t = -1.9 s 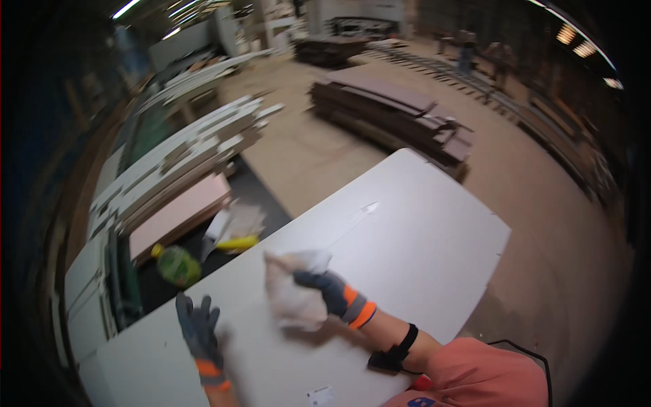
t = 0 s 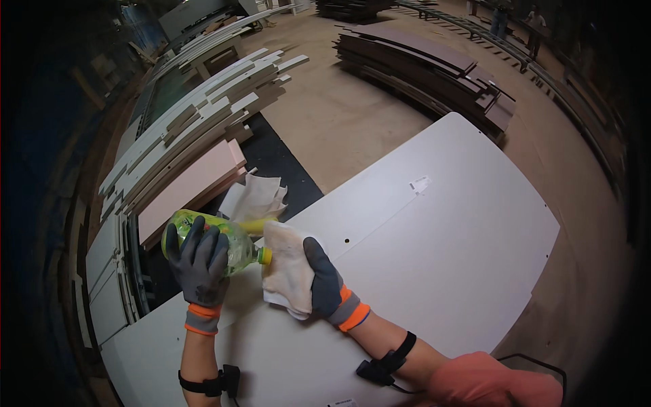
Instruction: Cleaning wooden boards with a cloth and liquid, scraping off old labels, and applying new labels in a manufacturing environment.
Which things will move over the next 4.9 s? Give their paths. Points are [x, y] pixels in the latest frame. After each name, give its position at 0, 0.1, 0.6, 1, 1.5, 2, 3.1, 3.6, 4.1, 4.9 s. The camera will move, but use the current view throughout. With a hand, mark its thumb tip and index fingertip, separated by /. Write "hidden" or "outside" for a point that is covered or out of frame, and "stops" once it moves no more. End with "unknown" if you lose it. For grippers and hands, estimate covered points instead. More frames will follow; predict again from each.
white wiping cloth: [288, 270] [287, 269] [288, 266] [434, 211] [431, 193] [432, 187] [415, 277] [496, 265] [452, 209] [525, 320]
green bottle with yellow cap: [212, 243] [206, 242] [231, 256] [177, 235] [181, 231] stops
left hand: [216, 255]/[223, 242] [211, 253]/[216, 239] [227, 262]/[212, 239] [186, 234]/[167, 225] [183, 233]/[170, 229] [327, 274]/[315, 256] [336, 296]/[323, 281] [334, 295]/[325, 281] [339, 295]/[328, 280] [331, 288]/[322, 274]
right hand: [312, 241]/[275, 235] [312, 240]/[275, 237] [312, 239]/[274, 233] [464, 191]/[429, 182] [414, 209]/[429, 181] [413, 205]/[428, 177] [411, 288]/[413, 253] [482, 284]/[493, 250] [445, 228]/[453, 200] [516, 327]/[520, 313]

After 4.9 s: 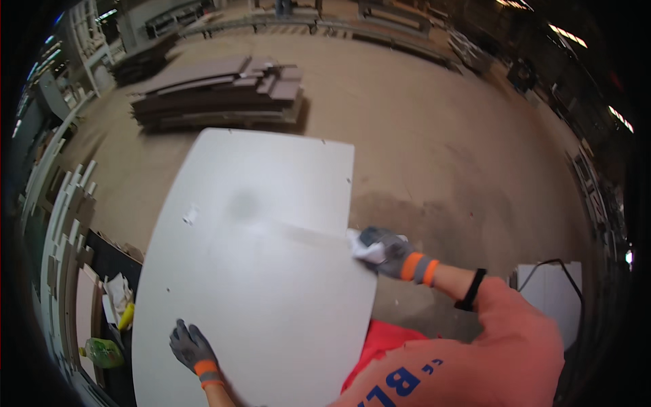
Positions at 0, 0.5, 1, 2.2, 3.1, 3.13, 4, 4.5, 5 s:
white wiping cloth: [366, 246] [378, 286] [268, 291] [187, 346] outside outside outside outside [360, 251]
left hand: [190, 329]/[180, 324] [186, 327]/[176, 321] [189, 327]/[178, 321] [160, 373]/[150, 369] outside outside unknown
right hand: [362, 257]/[354, 245] [374, 301]/[371, 273] [269, 299]/[254, 268] [195, 354]/[180, 333] outside outside outside outside [342, 267]/[350, 246]

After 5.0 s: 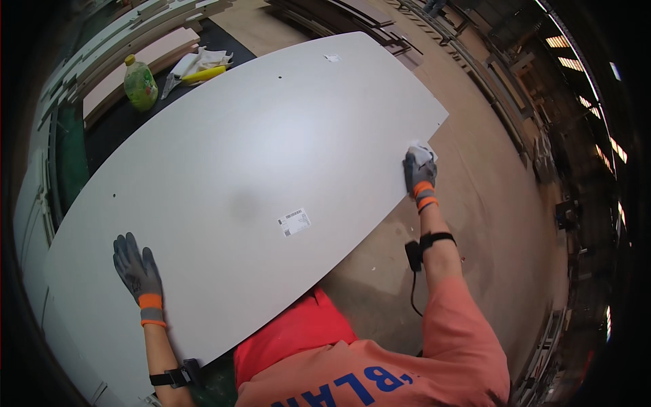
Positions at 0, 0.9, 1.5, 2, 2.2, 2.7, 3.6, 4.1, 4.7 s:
white wiping cloth: [422, 156] [178, 356] [221, 148] [272, 139] [259, 118] [210, 155] [282, 129] [433, 150] [280, 102]
right hand: [405, 157]/[416, 150] [173, 321]/[179, 338] [218, 162]/[214, 148] [275, 157]/[260, 131] [259, 135]/[246, 112] [207, 176]/[197, 154] [279, 143]/[271, 119] [419, 145]/[425, 146] [276, 120]/[269, 96]

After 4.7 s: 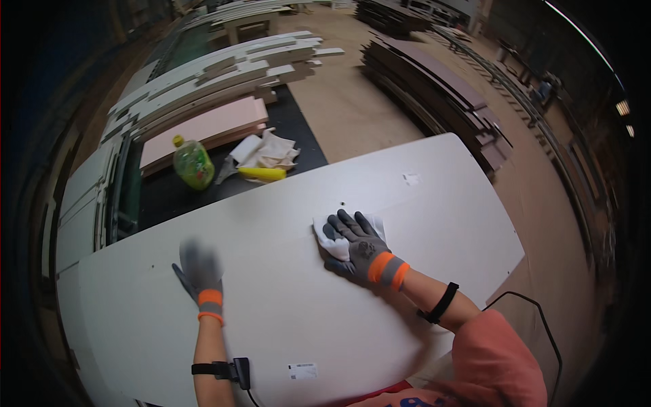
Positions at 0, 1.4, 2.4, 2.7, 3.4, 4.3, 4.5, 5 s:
white wiping cloth: [341, 236] [181, 152] [181, 147] stops
yellow-handled scraper: [255, 173] [255, 173] [255, 147] [255, 127] [226, 111] [226, 155] stops
beige rag: [275, 153] hidden [270, 156] [271, 150] [247, 148] [238, 166] stops
small metal blade: hidden hidden hidden hidden [218, 166] [218, 166] [238, 160] [246, 132]
left hand: [208, 254]/[193, 245] [197, 234]/[206, 221] [224, 203]/[239, 194] [223, 205]/[238, 198] stops
right hand: [330, 261]/[330, 226] [183, 161]/[174, 150] [277, 153]/[279, 137] [275, 138]/[283, 123] [242, 126]/[249, 114] [278, 154]/[282, 147] [294, 168]/[306, 149] [315, 135]/[316, 138]

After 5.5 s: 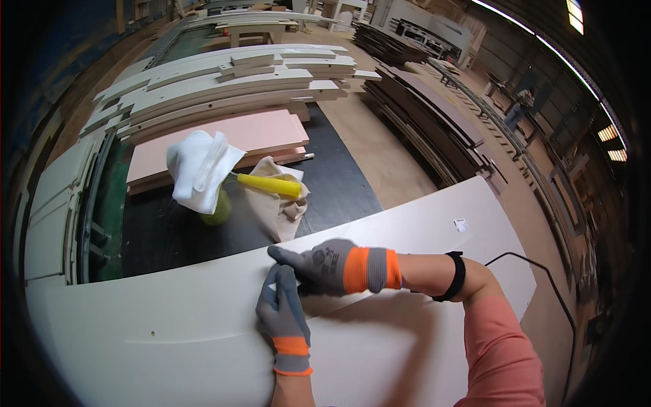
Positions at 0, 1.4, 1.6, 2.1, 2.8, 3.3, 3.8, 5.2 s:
white-tipped marker pen: [303, 157] [220, 320] [227, 374] [215, 397] [206, 366] [232, 364] [236, 364] [242, 364]
left hand: [284, 271]/[280, 264] [193, 355]/[196, 330] [200, 401]/[189, 380] outside [134, 367]/[152, 361] [143, 367]/[162, 363] stops
right hand: [307, 283]/[276, 245] [254, 355]/[233, 320] outside/[205, 383] outside [137, 347]/[129, 338] [124, 335]/[137, 331] [128, 331]/[135, 329] [132, 326]/[133, 325]

